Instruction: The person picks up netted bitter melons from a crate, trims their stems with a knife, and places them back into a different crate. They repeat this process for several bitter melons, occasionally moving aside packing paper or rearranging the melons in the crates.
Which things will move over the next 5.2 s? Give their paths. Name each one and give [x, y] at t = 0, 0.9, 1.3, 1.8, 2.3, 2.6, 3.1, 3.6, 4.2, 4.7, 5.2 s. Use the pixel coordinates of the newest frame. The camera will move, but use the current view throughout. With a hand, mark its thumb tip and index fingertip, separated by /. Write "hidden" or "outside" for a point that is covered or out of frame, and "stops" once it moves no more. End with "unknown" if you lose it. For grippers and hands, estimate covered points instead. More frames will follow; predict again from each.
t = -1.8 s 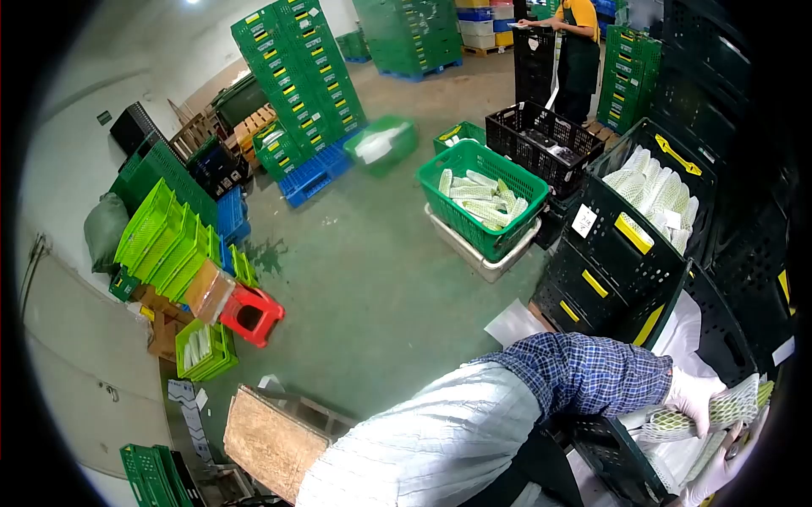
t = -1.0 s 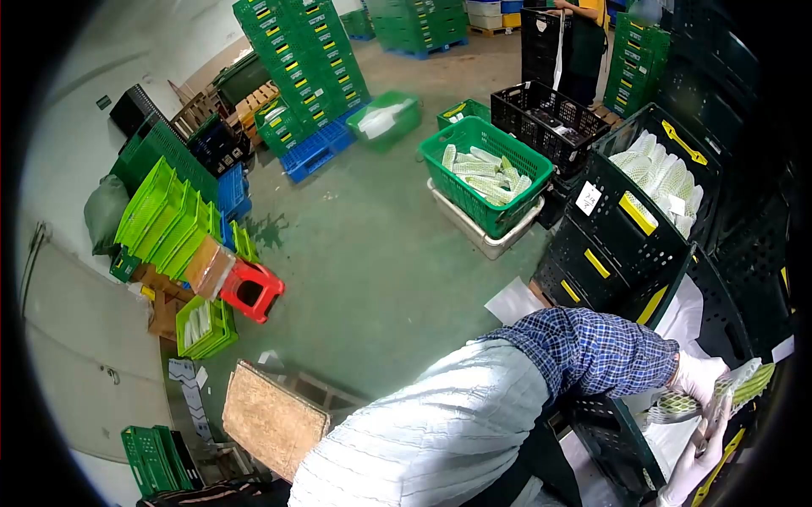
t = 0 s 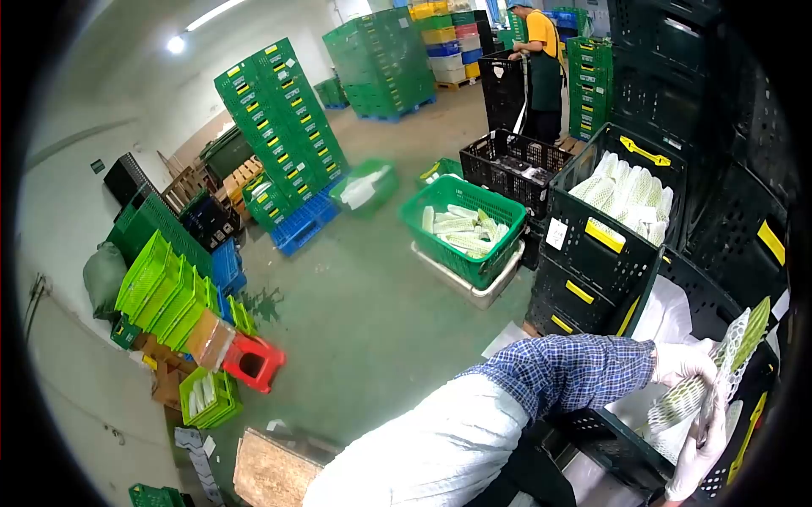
curved metal knife: [705, 412] [657, 403] [665, 408] hidden hidden [694, 396] hidden hidden [685, 370] [755, 390] [737, 419]
netted bitter melon: [713, 368] [721, 329] [722, 337] [716, 386] [727, 370] [729, 366] [697, 413] [742, 381] [729, 316] [718, 356] [712, 376]
left hand: [711, 386]/[721, 356] [713, 370]/[729, 324] [712, 366]/[729, 332] [709, 381]/[735, 354] [704, 386]/[728, 358] [707, 403]/[729, 366] [717, 372]/[733, 371] [754, 366]/[786, 302] [725, 363]/[741, 336] [702, 407]/[727, 368] [689, 417]/[722, 379]
right hand: [702, 425]/[721, 393] [682, 415]/[707, 374] [692, 412]/[706, 401] [736, 426]/[754, 414] [731, 440]/[746, 432] [701, 417]/[718, 406] unknown

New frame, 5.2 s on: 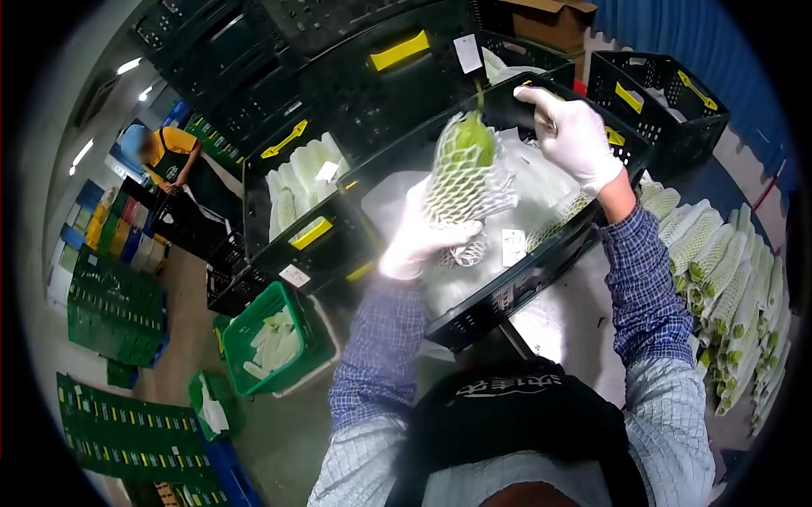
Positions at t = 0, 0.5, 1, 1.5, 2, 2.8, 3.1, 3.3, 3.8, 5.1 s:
curved metal knife: [519, 163] [540, 193] [586, 185] [669, 354] [670, 333] [670, 310] hidden hidden hidden [676, 262]
netted bitter melon: [462, 184] [408, 182] [588, 182] [675, 345] [693, 388] [684, 373] stops
netted bitter melon: [566, 148] [566, 148] [566, 148] [566, 148] [566, 148] [566, 148] [566, 148] [566, 148] [566, 148] [545, 123]
left hand: [479, 235]/[467, 174] [441, 232]/[447, 172] [631, 196]/[632, 187] [604, 205]/[608, 202] [498, 161]/[509, 164] [500, 189]/[500, 190] [496, 204]/[494, 204] [488, 207]/[486, 209] [511, 200]/[511, 184] [525, 168]/[525, 137]
right hand: [546, 120]/[524, 90] [530, 200]/[509, 167] [572, 252]/[605, 218] [651, 375]/[670, 361] [677, 399]/[691, 397] [655, 335]/[658, 323] [663, 347]/[666, 344] [670, 362]/[677, 355] [657, 364]/[664, 352] [673, 266]/[677, 242]

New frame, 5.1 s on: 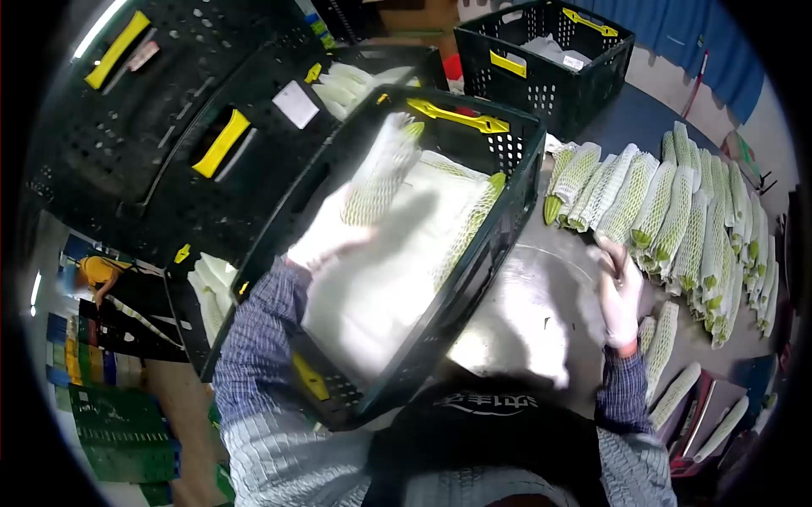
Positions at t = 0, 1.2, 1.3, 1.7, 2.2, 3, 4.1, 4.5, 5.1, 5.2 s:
curved metal knife: [606, 260] [302, 425] [297, 423] [303, 406] [304, 406] [335, 317] hidden hidden [646, 339] [642, 341]
netted bitter melon: [382, 171] [297, 258] [316, 263] [361, 283] [278, 269] [322, 272] [657, 340] [677, 374] stops
left hand: [378, 234]/[375, 186] [324, 319]/[322, 265] [329, 320]/[327, 266] [345, 331]/[342, 278] [300, 328]/[315, 270] [309, 279]/[318, 255] [329, 219]/[367, 200] [379, 228]/[379, 220] [474, 251]/[455, 221] [473, 250]/[453, 225]
right hand: [603, 265]/[602, 236] [331, 373]/[315, 363] [333, 374]/[303, 359] [337, 371]/[288, 351] [347, 359]/[305, 342] [375, 295]/[340, 264] [641, 372]/[676, 337] [658, 404]/[682, 385] [642, 344]/[652, 312] [639, 343]/[648, 314]

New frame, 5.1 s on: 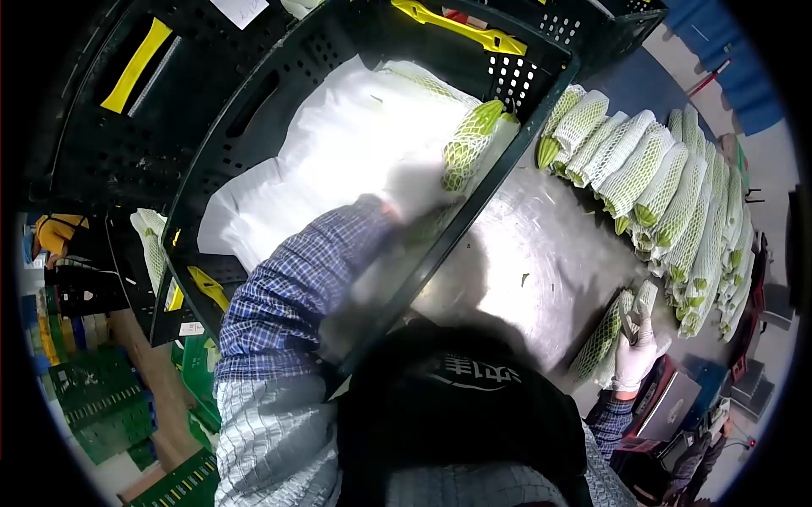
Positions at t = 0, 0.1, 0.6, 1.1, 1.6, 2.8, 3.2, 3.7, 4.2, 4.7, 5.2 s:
curved metal knife: [631, 326] [626, 326] [607, 328] [483, 371] [309, 353] [280, 386] [538, 143] [634, 243] [676, 309] [645, 293] [614, 316]
netted bitter melon: [466, 152] [466, 150] [376, 190] outside hidden [195, 364] [210, 367] hidden [562, 505] [609, 363] [645, 375]
left hand: [457, 192]/[437, 153] [455, 191]/[433, 156] [396, 148]/[409, 126] [276, 254]/[208, 187] [307, 330]/[232, 258] [159, 220]/[192, 180] [181, 248]/[212, 200] [119, 412]/[248, 309] [235, 352]/[330, 271] [253, 284]/[330, 225] [279, 257]/[351, 208]
right hand: [625, 328]/[643, 300] [622, 327]/[638, 301] [612, 327]/[627, 307] [508, 330]/[541, 278] [330, 343]/[322, 315] [322, 324]/[240, 349] [551, 97]/[592, 34] [341, 409]/[320, 219] [621, 354]/[572, 290] [609, 317]/[594, 289] [635, 372]/[650, 374]

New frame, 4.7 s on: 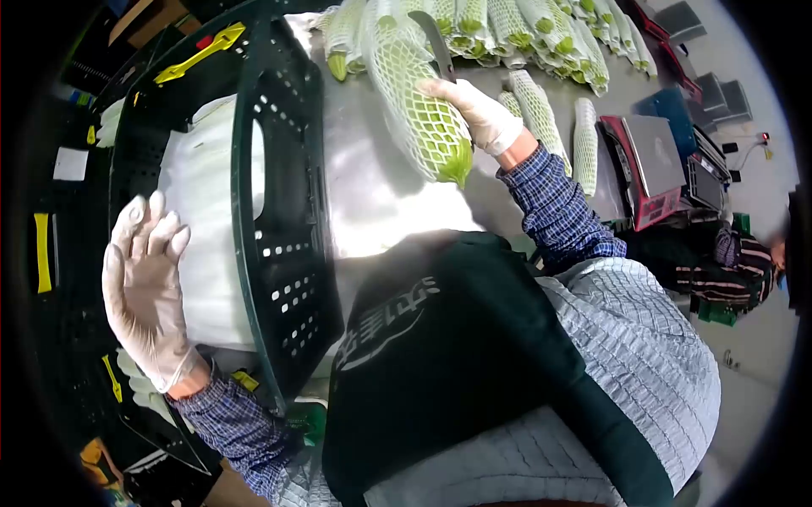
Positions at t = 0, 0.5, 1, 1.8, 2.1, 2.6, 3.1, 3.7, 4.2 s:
curved metal knife: [435, 46] [444, 90] [450, 131] [391, 165] [383, 171] [389, 185] [398, 204] [382, 229] [385, 243]
netted bitter melon: [416, 95] [585, 134] [545, 99] hidden hidden hidden hidden hidden hidden
white packing paper sheet: [206, 234] [206, 234] [206, 234] [221, 188] [272, 215] [242, 272] [245, 278] [284, 423] hidden
left hand: [107, 252]/[138, 201] [118, 233]/[152, 188] [154, 172]/[167, 167] [277, 119]/[268, 89] [261, 122]/[251, 91] [216, 295]/[209, 257] [223, 314]/[206, 291] [314, 418]/[307, 423] [240, 394]/[242, 392]
right hand: [422, 88]/[401, 90] [578, 142]/[596, 135] [449, 149]/[440, 113] [394, 172]/[374, 143] [379, 175]/[363, 152] [395, 186]/[368, 162] [415, 201]/[381, 190] [393, 219]/[355, 213] [399, 242]/[371, 217]

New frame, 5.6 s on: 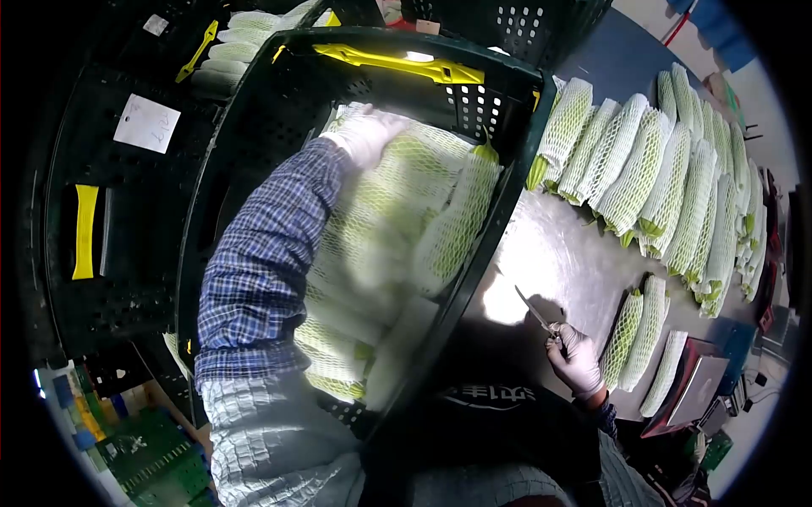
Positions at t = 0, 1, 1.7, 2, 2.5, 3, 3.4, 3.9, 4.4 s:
curved metal knife: [537, 314] [612, 386] outside [286, 506] outside [261, 496] [254, 497] [343, 436] [279, 373]
netted bitter melon: [400, 133] [283, 211] [334, 449] [294, 433] [234, 455] [229, 446] [218, 448] [262, 363] [259, 426]
left hand: [375, 152]/[408, 123] [319, 329]/[276, 225] [354, 465]/[322, 420] [323, 463]/[300, 389] [299, 488]/[285, 428] [271, 460]/[272, 407] [258, 457]/[268, 410] [224, 375]/[227, 341] [228, 425]/[250, 412]
right hand: [551, 343]/[551, 330] [569, 378]/[611, 371] [368, 496]/outside [322, 488]/[269, 497] [315, 500]/[310, 505] [304, 483]/[302, 489] [292, 482]/[291, 485] [365, 412]/[336, 421] [347, 382]/[311, 361]

